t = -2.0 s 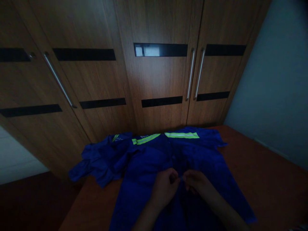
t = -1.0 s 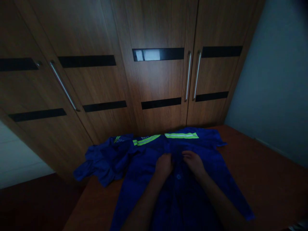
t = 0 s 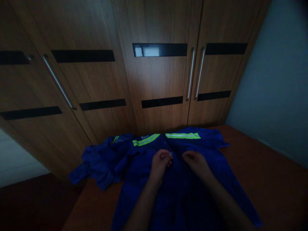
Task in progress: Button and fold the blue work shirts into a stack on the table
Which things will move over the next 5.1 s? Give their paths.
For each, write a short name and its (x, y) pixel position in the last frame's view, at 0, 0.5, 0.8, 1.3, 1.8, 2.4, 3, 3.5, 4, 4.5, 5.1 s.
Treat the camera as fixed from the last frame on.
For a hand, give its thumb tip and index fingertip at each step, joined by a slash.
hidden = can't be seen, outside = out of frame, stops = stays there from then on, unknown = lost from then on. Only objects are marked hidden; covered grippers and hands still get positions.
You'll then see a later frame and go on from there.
left hand: (173, 154)/(170, 154) (175, 155)/(173, 155) (173, 157)/(171, 158) (172, 157)/(170, 157) (174, 159)/(174, 159) (172, 161)/(175, 159) (171, 159)/(170, 157) (173, 158)/(172, 159) stops
right hand: (184, 155)/(181, 158) (176, 157)/(175, 157) (174, 161)/(174, 160) (178, 161)/(177, 159) (179, 160)/(178, 155) (179, 165)/(176, 158) (175, 170)/(170, 157) (174, 176)/(171, 155) (173, 172)/(173, 154) (177, 165)/(174, 153) (178, 160)/(174, 160)

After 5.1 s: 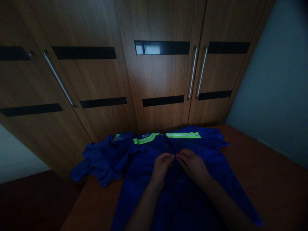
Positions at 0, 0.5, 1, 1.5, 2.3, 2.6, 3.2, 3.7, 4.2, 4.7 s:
left hand: (176, 157)/(174, 158) (176, 161)/(174, 160) (175, 159)/(174, 158) (174, 158)/(174, 158) (173, 158)/(173, 159) (173, 158)/(172, 160) (174, 159)/(173, 160) (175, 161)/(170, 154) (175, 167)/(178, 160) (172, 145)/(174, 144)
right hand: (179, 158)/(175, 159) (179, 158)/(175, 159) (179, 156)/(175, 157) (179, 157)/(175, 159) (177, 159)/(174, 160) (178, 158)/(176, 161) (176, 157)/(177, 157) (181, 158)/(180, 152) (190, 161)/(186, 156) (175, 146)/(176, 148)

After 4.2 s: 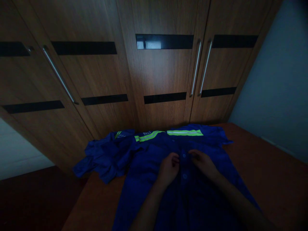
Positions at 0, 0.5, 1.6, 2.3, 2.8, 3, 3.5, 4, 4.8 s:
blue work shirt with reflective stripes: (183, 178) (183, 177) (182, 170) stops
left hand: (177, 164)/(180, 157) (174, 143)/(176, 141) (175, 135)/(172, 134) (176, 137)/(174, 134) (176, 137)/(174, 136) (177, 138)/(174, 138) (176, 138)/(173, 137) (175, 138)/(173, 138) (174, 141)/(175, 140)
right hand: (193, 158)/(188, 154) (177, 143)/(178, 145) (179, 136)/(178, 135) (181, 135)/(180, 134) (175, 142)/(174, 141) (176, 143)/(175, 142) (179, 138)/(178, 138) (174, 143)/(175, 141) (176, 139)/(177, 138)

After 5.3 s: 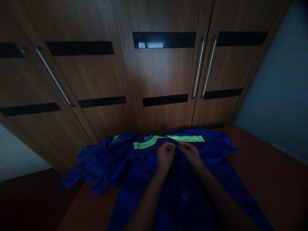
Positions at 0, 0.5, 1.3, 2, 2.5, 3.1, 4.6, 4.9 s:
left hand: (174, 147)/(175, 147) (174, 148)/(176, 147) (174, 148)/(173, 149) (172, 160)/(174, 159) (172, 161)/(173, 163) (168, 146)/(171, 146) (174, 134)/(173, 133) (175, 135)/(175, 134)
right hand: (178, 145)/(178, 144) (177, 146)/(177, 145) (176, 148)/(175, 148) (178, 156)/(180, 162) (171, 148)/(170, 145) (179, 143)/(177, 142) (185, 140)/(182, 132) (184, 140)/(181, 134)

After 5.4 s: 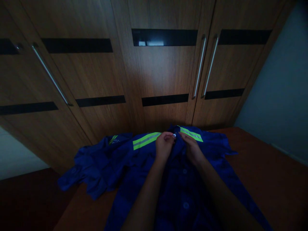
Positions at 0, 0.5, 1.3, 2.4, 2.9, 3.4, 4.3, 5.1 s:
left hand: (175, 137)/(174, 136) (172, 136)/(171, 136) (171, 141)/(175, 140) (170, 141)/(170, 140) (173, 143)/(171, 142) (172, 146)/(173, 145) (174, 143)/(175, 144) (170, 150)/(171, 149)
right hand: (181, 138)/(179, 134) (177, 140)/(176, 137) (173, 146)/(175, 141) (172, 146)/(171, 138) (176, 143)/(175, 143) (176, 142)/(177, 147) (181, 141)/(180, 142) (184, 141)/(183, 140)

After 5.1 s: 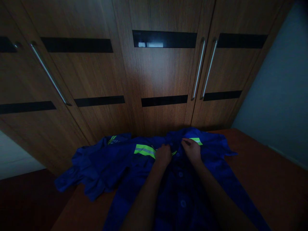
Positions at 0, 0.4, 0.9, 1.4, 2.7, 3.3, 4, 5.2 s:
left hand: (169, 151)/(170, 150) (171, 144)/(173, 143) (169, 130)/(168, 131) (175, 128)/(174, 127) (175, 131)/(176, 128) (176, 130)/(172, 130) (174, 135)/(177, 134) (171, 137)/(173, 135)
right hand: (183, 141)/(182, 141) (183, 139)/(184, 142) (185, 135)/(187, 135) (187, 135)/(184, 127) (183, 137)/(183, 130) (179, 138)/(180, 130) (175, 143)/(176, 133) (177, 140)/(174, 136)

